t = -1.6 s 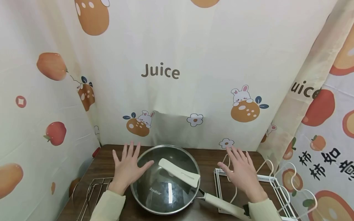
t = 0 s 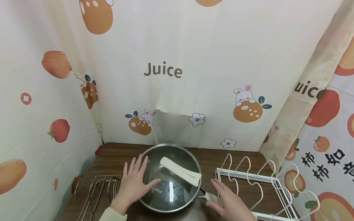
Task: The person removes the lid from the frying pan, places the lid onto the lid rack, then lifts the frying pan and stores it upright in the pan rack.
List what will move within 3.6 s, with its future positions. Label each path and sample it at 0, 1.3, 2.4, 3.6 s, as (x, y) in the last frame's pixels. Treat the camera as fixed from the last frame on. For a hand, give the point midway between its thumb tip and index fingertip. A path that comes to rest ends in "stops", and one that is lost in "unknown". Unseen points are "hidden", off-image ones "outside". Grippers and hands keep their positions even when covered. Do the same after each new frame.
left hand: (153, 169) (156, 193) (151, 186) (149, 186)
right hand: (208, 193) (210, 200) (207, 216) unknown

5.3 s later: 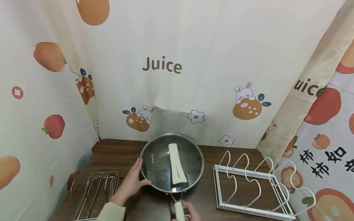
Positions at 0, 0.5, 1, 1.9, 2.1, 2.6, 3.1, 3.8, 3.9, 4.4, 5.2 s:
left hand: (146, 171) (146, 171) (148, 170) (145, 168) (141, 168) (125, 170) (103, 175) (87, 181) (86, 181) (81, 181) (86, 175)
right hand: (176, 214) (174, 212) (182, 203) (185, 161) (184, 155) (179, 149) (173, 151) (172, 157) stops

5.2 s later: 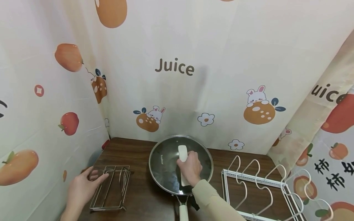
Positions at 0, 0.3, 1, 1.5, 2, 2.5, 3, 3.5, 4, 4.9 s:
glass lid with cream handle: (181, 165) (181, 164) (177, 155) (165, 148) (152, 144) (135, 136) (123, 131) (117, 130) (118, 137) (119, 148)
metal wire lid rack: (111, 187) (113, 184) (119, 175) (121, 169) stops
left hand: (98, 172) (100, 170) (108, 160) (112, 154) (110, 154) (110, 154) (111, 153) (110, 153) (105, 152) (105, 152)
right hand: (183, 160) (183, 159) (184, 151) (178, 144) (168, 140) (153, 136) (139, 133) (132, 133) (131, 139) (131, 150)

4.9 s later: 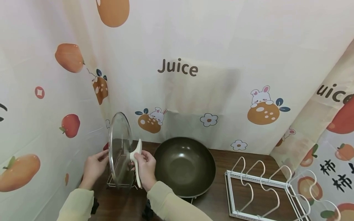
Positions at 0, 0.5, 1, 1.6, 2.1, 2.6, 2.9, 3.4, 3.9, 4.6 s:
left hand: (107, 155) (108, 155) (107, 155) (106, 153) (106, 151) (110, 143) (112, 136) (125, 128) (144, 133) (168, 160)
right hand: (134, 153) (136, 154) (136, 155) (135, 155) (142, 151) (152, 147) (164, 145) (185, 145) (202, 147) (225, 154)

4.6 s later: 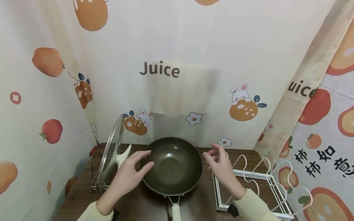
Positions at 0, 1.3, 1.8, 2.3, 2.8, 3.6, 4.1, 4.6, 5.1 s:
white wire pan rack: (253, 189) (253, 189) (253, 189) (253, 189) (252, 187) (242, 173) (238, 167) stops
left hand: (152, 159) (169, 207) (175, 212) (181, 216) (184, 218) stops
right hand: (208, 149) (246, 168) (246, 175) (242, 178) (239, 177) (231, 162) (229, 156) (228, 157) (222, 169)

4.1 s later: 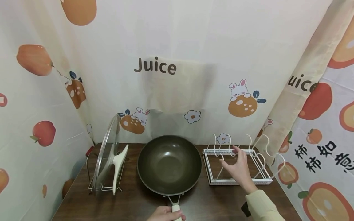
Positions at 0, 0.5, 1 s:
right hand: (228, 154) (227, 155) (222, 168)

